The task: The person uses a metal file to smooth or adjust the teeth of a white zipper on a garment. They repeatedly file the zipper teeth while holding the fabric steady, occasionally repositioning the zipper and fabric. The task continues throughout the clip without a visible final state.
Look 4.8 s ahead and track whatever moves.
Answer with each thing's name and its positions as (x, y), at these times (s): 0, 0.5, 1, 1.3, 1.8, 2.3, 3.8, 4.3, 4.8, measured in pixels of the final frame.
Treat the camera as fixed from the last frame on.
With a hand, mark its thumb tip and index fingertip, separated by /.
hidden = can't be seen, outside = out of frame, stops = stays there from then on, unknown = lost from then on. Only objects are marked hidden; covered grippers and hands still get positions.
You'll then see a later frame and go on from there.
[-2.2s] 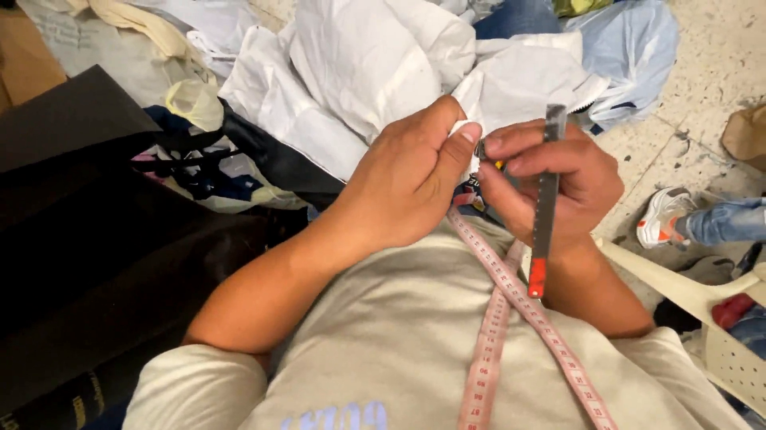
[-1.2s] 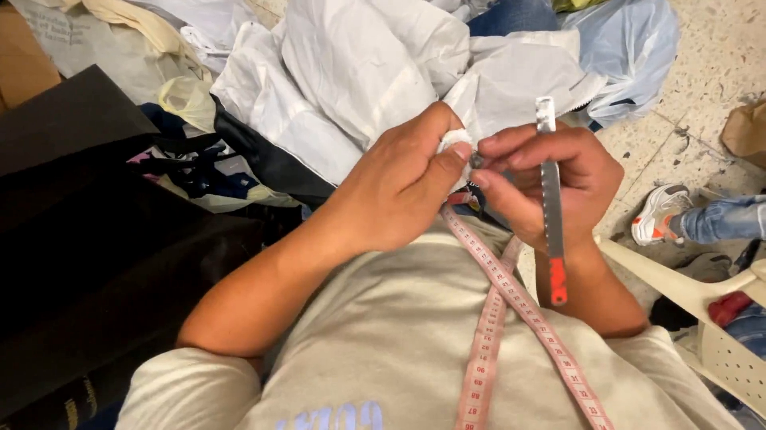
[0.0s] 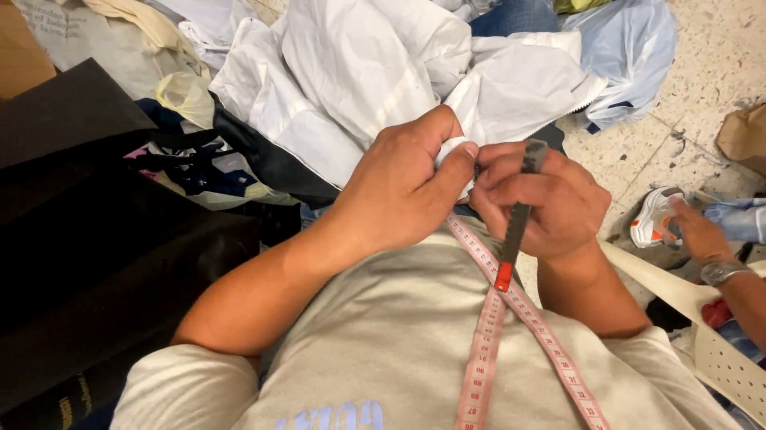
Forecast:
metal saw blade with red end: (518, 216) (540, 229) (551, 235) (537, 240) (558, 230) (562, 219) (558, 197) (555, 182) (564, 168)
left hand: (467, 145)/(443, 165) (474, 167)/(457, 173) (466, 196)/(458, 182) (460, 203)/(424, 202) (470, 197)/(427, 200) (472, 188)/(442, 186) (466, 188)/(449, 190) (473, 170)/(468, 174) (472, 170)/(467, 170)
right hand: (472, 177)/(498, 190) (485, 194)/(508, 202) (493, 197)/(517, 215) (480, 200)/(504, 213) (482, 200)/(517, 200) (488, 187)/(517, 171) (477, 198)/(491, 170) (482, 194)/(487, 162) (481, 195)/(489, 161)

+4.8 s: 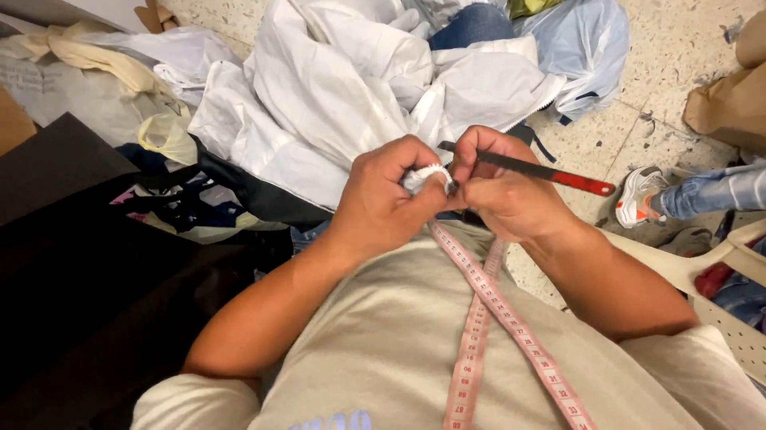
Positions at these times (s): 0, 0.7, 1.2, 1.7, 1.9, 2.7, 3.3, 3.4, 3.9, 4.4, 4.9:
metal saw blade with red end: (527, 168) (519, 186) (524, 183) (511, 206) (497, 235) (480, 249) (468, 244) (471, 245) (462, 243) (508, 245) (527, 218)
white and black zippered jacket: (357, 105) (358, 113) (361, 117) (361, 125) (362, 125) (364, 126) (359, 129) (358, 129) (359, 125) (356, 128) (351, 128)
left hand: (440, 181)/(436, 182) (433, 193)/(438, 201) (430, 261)/(420, 260) (424, 220)/(411, 234) (414, 216)/(403, 230) (408, 206)/(401, 229) (409, 210)/(390, 230) (409, 210)/(390, 230) (413, 196)/(398, 190) (413, 221)/(414, 210) (423, 203)/(426, 205)
right hand: (455, 202)/(458, 170) (447, 227)/(450, 205) (452, 228)/(455, 202) (433, 230)/(442, 204) (432, 228)/(449, 200) (418, 211)/(437, 200) (425, 203)/(435, 210) (424, 205)/(435, 213) (414, 199)/(421, 204) (422, 230)/(438, 220) (430, 216)/(451, 207)

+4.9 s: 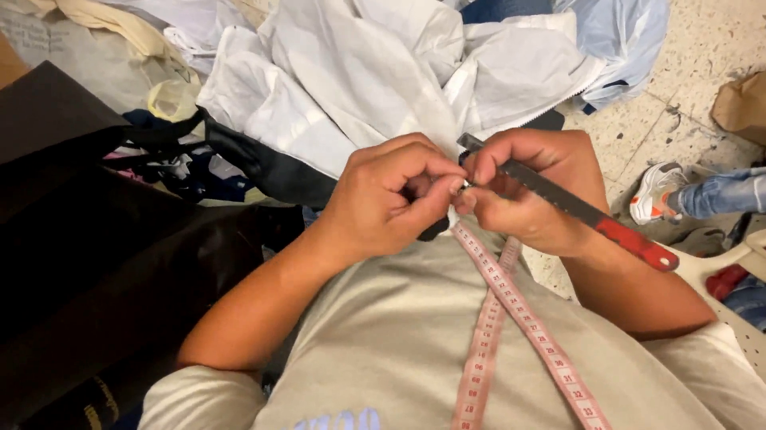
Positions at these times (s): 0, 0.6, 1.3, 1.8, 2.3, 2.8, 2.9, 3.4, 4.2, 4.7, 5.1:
metal saw blade with red end: (566, 202) (580, 179) (586, 217) (578, 217) (564, 245) (572, 260) (581, 255) (565, 236) (531, 254) stops
white and black zippered jacket: (381, 93) (383, 95) (382, 95) (383, 94) (389, 94) (389, 97) (391, 97) (403, 96) (396, 97) (398, 97) (403, 93)
left hand: (455, 180)/(458, 181) (464, 197)/(465, 198) (454, 194)/(448, 200) (456, 198)/(448, 199) (458, 238)/(455, 231) (462, 246)/(461, 244) (462, 245)/(459, 243) (446, 235)/(454, 237) (461, 227)/(464, 221) (453, 215)/(453, 219) (463, 236)/(464, 207)
right hand: (457, 195)/(483, 186) (484, 202)/(484, 190) (465, 207)/(472, 184) (470, 220)/(471, 186) (460, 239)/(486, 217) (472, 244)/(484, 235) (474, 248)/(483, 241) (462, 239)/(471, 235) (460, 235)/(477, 223) (465, 229)/(472, 213) (464, 237)/(476, 214)

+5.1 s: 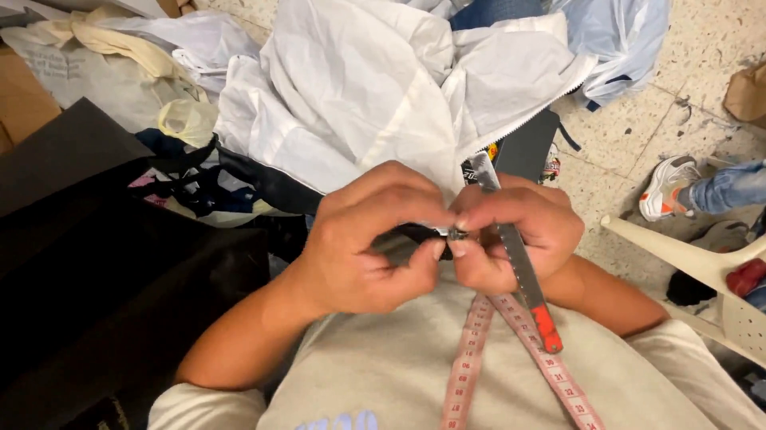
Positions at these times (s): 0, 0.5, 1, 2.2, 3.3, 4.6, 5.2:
metal saw blade with red end: (517, 252) (523, 257) (508, 245) (493, 259) (495, 285) (562, 280) (571, 278)
white and black zippered jacket: (383, 105) (382, 105) (381, 105) (389, 110) (383, 123) (378, 106) (369, 117)
left hand: (444, 240)/(445, 212) (448, 253)/(438, 239) (424, 238)/(417, 239) (412, 245)/(419, 232) (406, 273)/(416, 262) (457, 232)/(469, 227) (457, 253)/(477, 232)
right hand: (451, 240)/(462, 218) (447, 237)/(455, 224) (437, 233)/(447, 214) (427, 243)/(437, 230) (414, 271)/(429, 260) (477, 263)/(494, 246) (484, 257)/(505, 251)

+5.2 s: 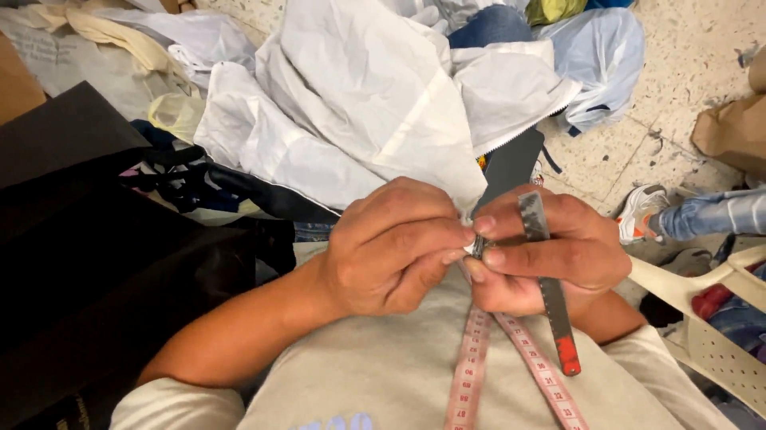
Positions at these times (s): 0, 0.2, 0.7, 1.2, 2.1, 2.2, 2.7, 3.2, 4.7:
metal saw blade with red end: (551, 283) (556, 284) (575, 283) (575, 289) (565, 278) (566, 257) (552, 211) (515, 196) hidden
white and black zippered jacket: (369, 119) (367, 120) (366, 118) (372, 118) (368, 119) (368, 117) (372, 114) (378, 91) (400, 80)
left hand: (447, 252)/(466, 234) (448, 258)/(466, 241) (455, 263)/(466, 241) (460, 268)/(457, 241) (463, 246)/(463, 231) (464, 230)/(467, 220) (458, 203)/(446, 218) (428, 162)/(420, 155) (596, 29)/(552, 48)
right hand: (470, 261)/(491, 256) (476, 268)/(504, 263) (488, 270)/(507, 255) (483, 276)/(504, 258) (470, 278)/(506, 253) (468, 259)/(499, 234) (470, 232)/(492, 192) (433, 192)/(465, 163) unknown

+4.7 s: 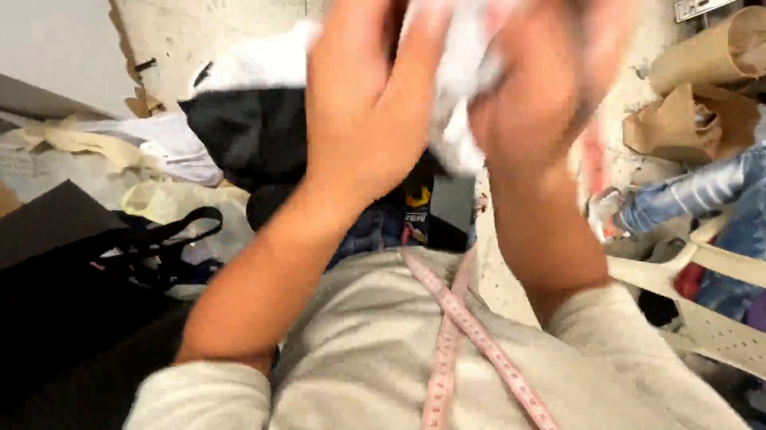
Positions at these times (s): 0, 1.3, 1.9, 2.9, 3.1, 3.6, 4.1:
metal saw blade with red end: hidden (497, 196) (484, 211) (489, 195) (485, 204) (477, 202) (459, 206)
white and black zippered jacket: (299, 90) (342, 122) (340, 127) (332, 136) (332, 136) (331, 135) (323, 136)
left hand: (427, 29)/(401, 47) (422, 188)/(423, 166) (424, 202)/(421, 181) (405, 186)/(410, 180) (407, 189)/(403, 185) (419, 198)/(409, 186) (412, 213)/(390, 215)

